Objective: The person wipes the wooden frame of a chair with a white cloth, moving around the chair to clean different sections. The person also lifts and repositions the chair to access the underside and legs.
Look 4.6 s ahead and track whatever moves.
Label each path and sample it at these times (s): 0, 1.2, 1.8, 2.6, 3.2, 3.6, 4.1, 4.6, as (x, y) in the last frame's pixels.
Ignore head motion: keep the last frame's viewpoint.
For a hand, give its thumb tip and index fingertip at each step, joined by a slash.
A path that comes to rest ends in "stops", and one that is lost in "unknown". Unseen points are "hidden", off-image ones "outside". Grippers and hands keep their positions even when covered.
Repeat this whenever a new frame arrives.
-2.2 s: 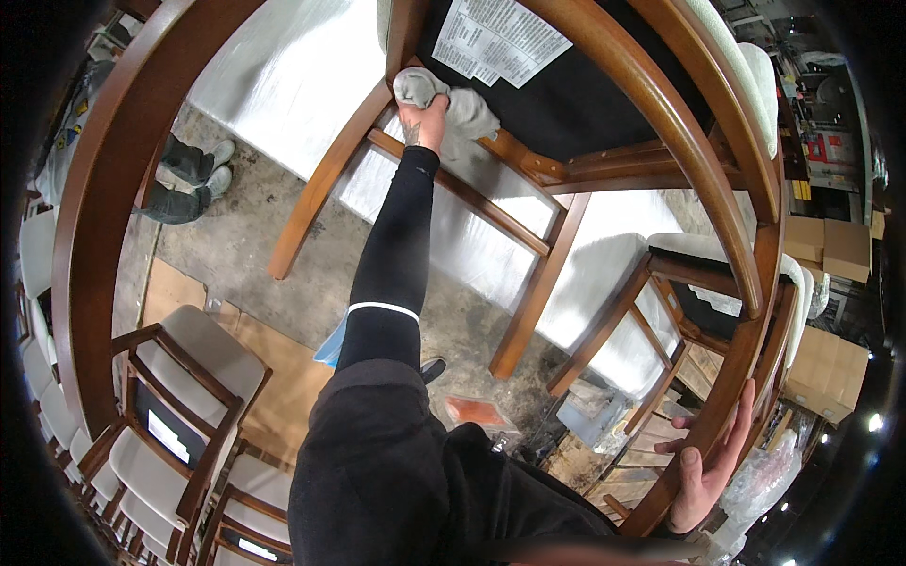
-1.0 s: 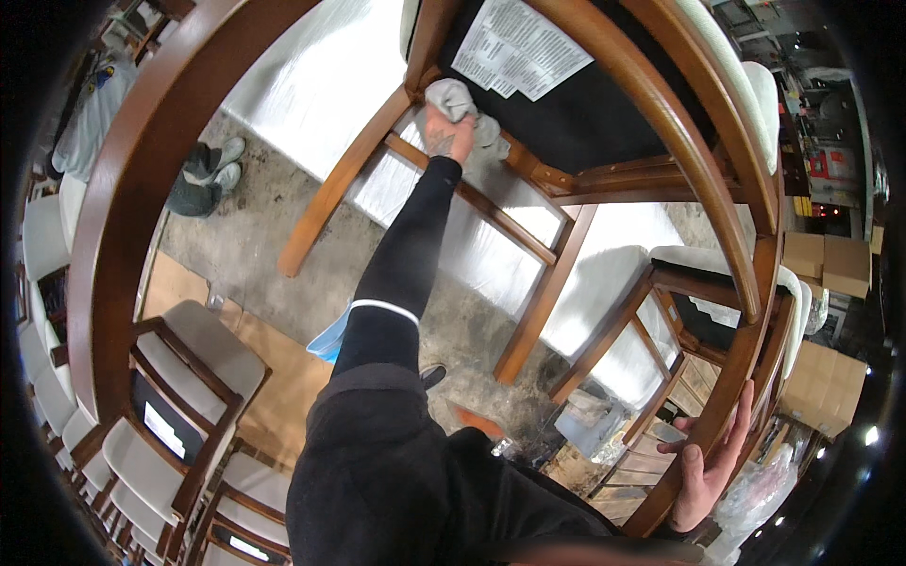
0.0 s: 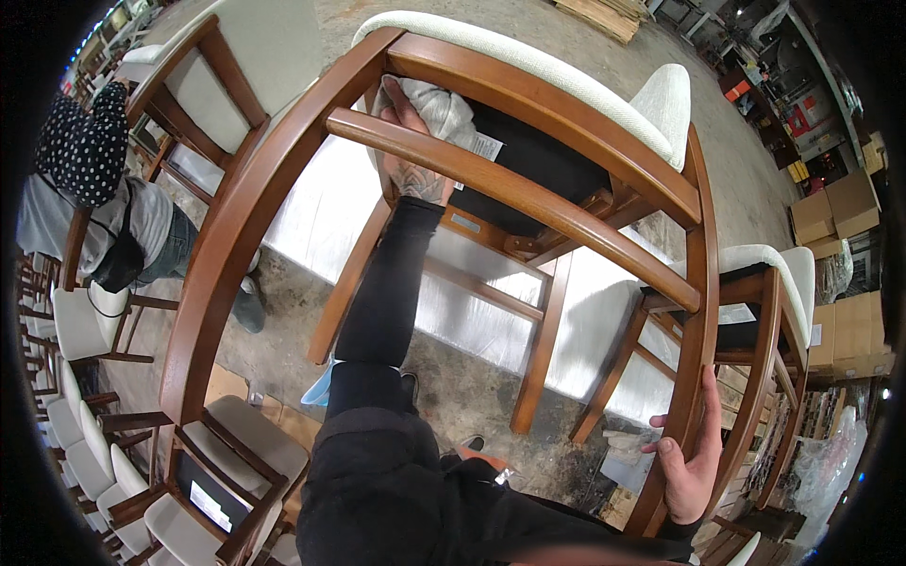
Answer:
white cloth: (436, 113) (623, 229) (588, 311) (386, 126) (489, 186) (457, 333) (328, 318) (339, 404)
left hand: (462, 123)/(387, 79) (605, 240)/(591, 195) (551, 300)/(564, 260) (369, 119)/(373, 91) (449, 137)/(454, 123) (425, 311)/(419, 299) (326, 325)/(310, 295) (359, 405)/(346, 393)
right hand: (666, 435)/(711, 371) (661, 449)/(700, 372) (658, 437)/(697, 365) (640, 405)/(684, 339) (643, 399)/(684, 338) (657, 406)/(697, 344) (678, 418)/(711, 354) (684, 428)/(723, 358)

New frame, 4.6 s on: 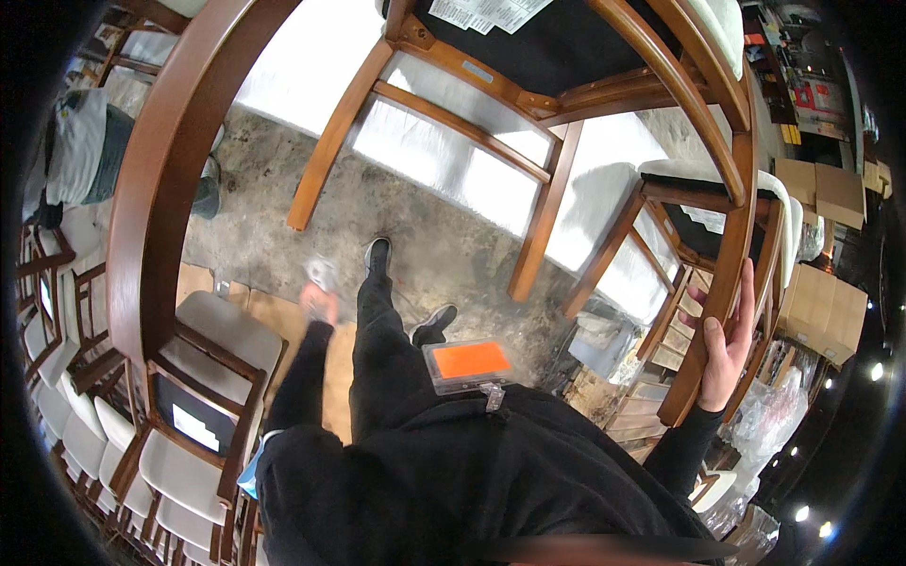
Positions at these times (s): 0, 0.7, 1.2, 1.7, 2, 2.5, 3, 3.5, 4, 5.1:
white cloth: (321, 276) (560, 121) (435, 85) (425, 79) (418, 76) (408, 71) (408, 71) (408, 71) (408, 71) hidden
left hand: (340, 275)/(324, 264) (582, 120)/(576, 115) (538, 219)/(529, 207) (576, 340)/(554, 351) (578, 348)/(572, 347) (536, 406)/(523, 401) (478, 427)/(473, 437) (510, 405)/(495, 409) (542, 375)/(527, 380) (776, 239)/(753, 209)
right hand: (712, 320)/(749, 263) (699, 329)/(738, 267) (689, 281)/(711, 235) (571, 396)/(565, 393) (548, 404)/(544, 403) (582, 370)/(580, 366) (558, 373)/(556, 361) (606, 391)/(613, 381) (649, 427)/(650, 435) (785, 321)/(780, 315)

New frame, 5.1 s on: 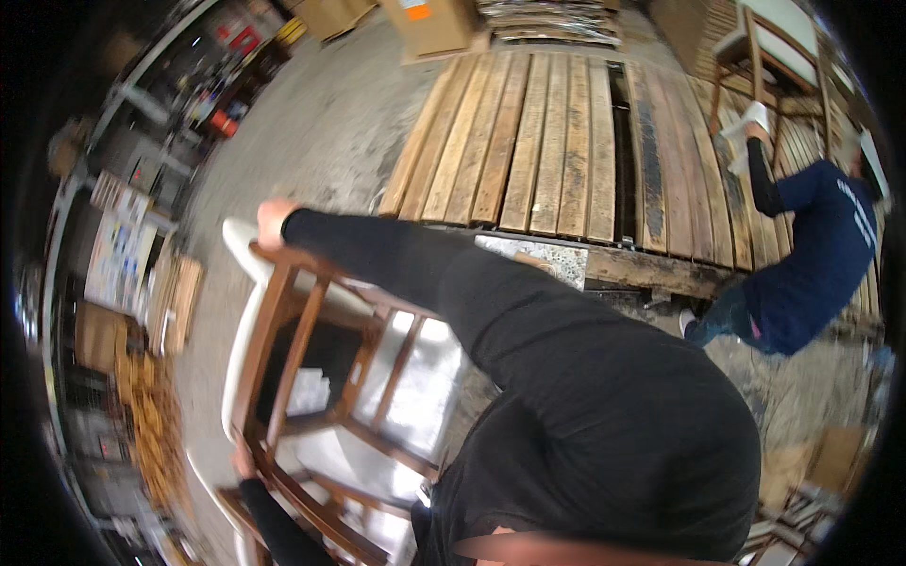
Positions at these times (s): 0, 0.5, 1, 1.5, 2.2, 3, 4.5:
wooden chair with white cushions: (269, 524) (269, 524) (269, 524) (269, 524) (269, 524) (269, 524) (302, 522)
wooden chair with white cushions: (323, 368) (321, 360) (316, 366) (339, 294) (479, 63) (510, 76) (556, 67)
left hand: (230, 419)/(243, 428) (233, 431)/(253, 427) (241, 457)/(260, 457) (224, 424)/(235, 426) (375, 91)/(386, 95) (494, 207)/(499, 215) outside
right hand: (262, 243)/(274, 230) (258, 261)/(272, 257) (257, 266)/(278, 262) (318, 158)/(347, 164) (532, 37)/(546, 38) (573, 83)/(585, 83) (282, 506)/(288, 507)

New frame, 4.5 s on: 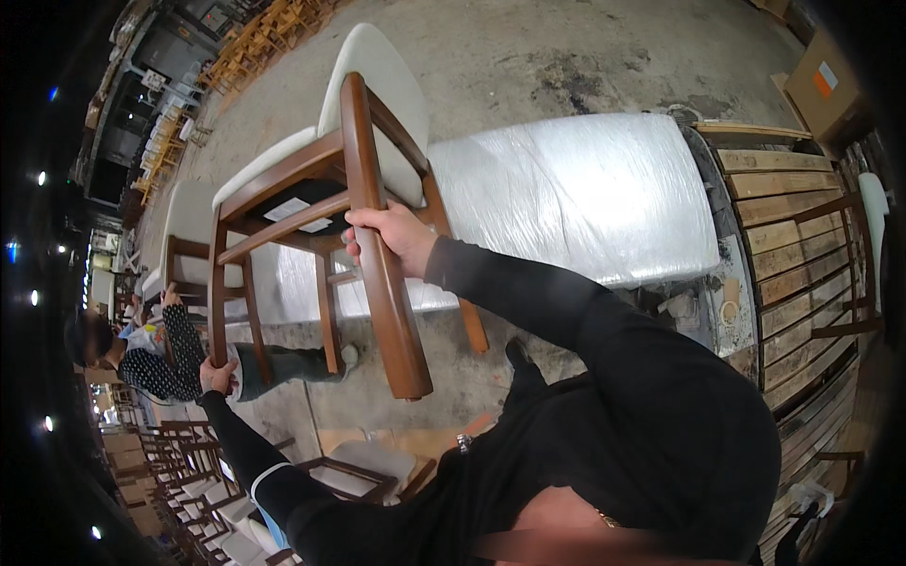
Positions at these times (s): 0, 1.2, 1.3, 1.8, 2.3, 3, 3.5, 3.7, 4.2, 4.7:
white cloth: hidden (639, 231) (639, 231) (563, 198) (490, 245) (488, 310) (464, 127) (612, 93) (430, 61) (788, 94)
wooden chair with white cushions: (319, 226) (613, 156) (608, 159) (570, 121) stops
left hand: (237, 358)/(225, 356) (440, 368)/(398, 367) (446, 385)/(409, 381) (450, 401)/(418, 361) (453, 410)/(409, 355) (461, 401)/(417, 343) (455, 377)/(418, 316) (455, 376)/(412, 303) (442, 362)/(406, 294) (430, 346)/(400, 295)
right hand: (349, 214)/(352, 221) (807, 145)/(771, 138) (812, 147)/(775, 140) (568, 211)/(579, 178) (484, 274)/(480, 263) (498, 325)/(491, 307) (417, 156)/(420, 108) (586, 104)/(609, 75) (378, 89)/(377, 54) (742, 57)/(742, 42)

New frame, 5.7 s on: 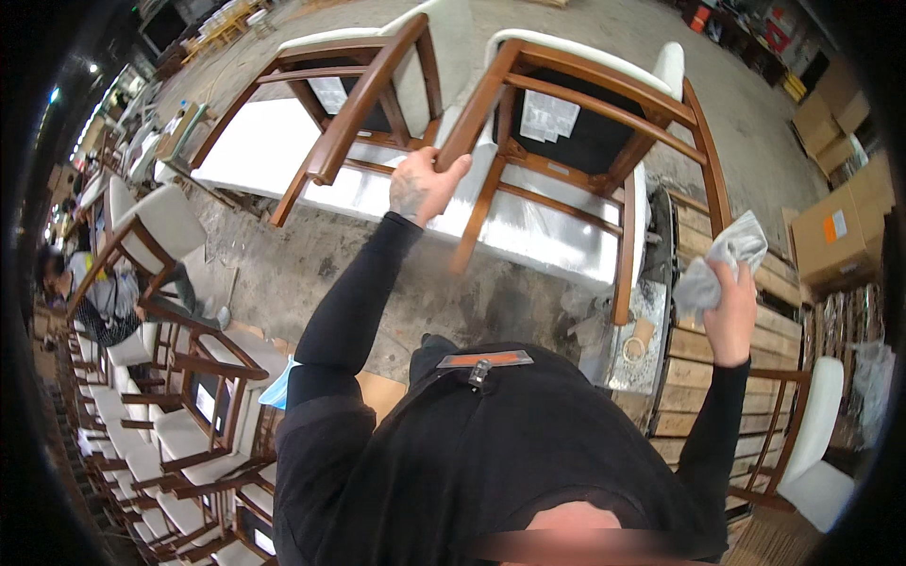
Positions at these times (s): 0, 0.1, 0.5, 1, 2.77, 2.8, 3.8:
white cloth: (722, 260) (698, 270) (374, 96) (409, 56) (364, 56) (352, 53) (277, 58)
left hand: (464, 161)/(439, 161) (459, 156)/(441, 160) (249, 110)/(243, 120) (231, 151)/(221, 142) (235, 155)/(234, 146) (235, 155)/(234, 146) (225, 145)/(216, 127)
right hand: (717, 296)/(715, 256) (705, 290)/(709, 246) (395, 123)/(378, 62) (405, 60)/(417, 35) (377, 55)/(352, 39) (362, 56)/(338, 41) (264, 79)/(279, 66)

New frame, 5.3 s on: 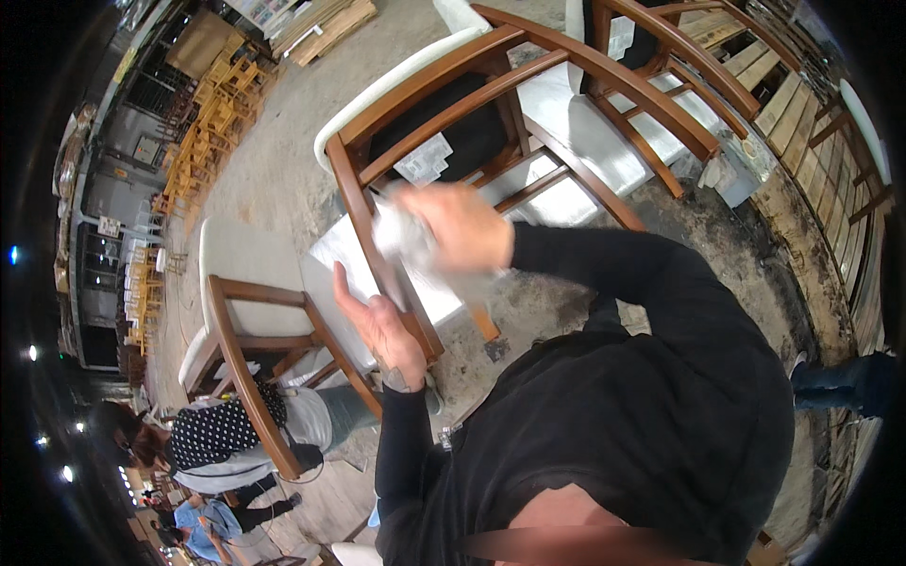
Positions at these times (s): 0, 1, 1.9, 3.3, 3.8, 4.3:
white cloth: (402, 235) (379, 173) (475, 353) (476, 164) (463, 223) (468, 248)
left hand: (381, 297)/(338, 266) (416, 301)/(375, 249) (430, 317)/(358, 312) (406, 300)/(348, 290) (406, 291)/(344, 287) (413, 293)/(351, 271)
right hand: (411, 258)/(392, 226) (391, 183)/(378, 170) (481, 342)/(477, 335) (478, 184)/(473, 176) (474, 243)/(462, 238) (483, 274)/(473, 257)

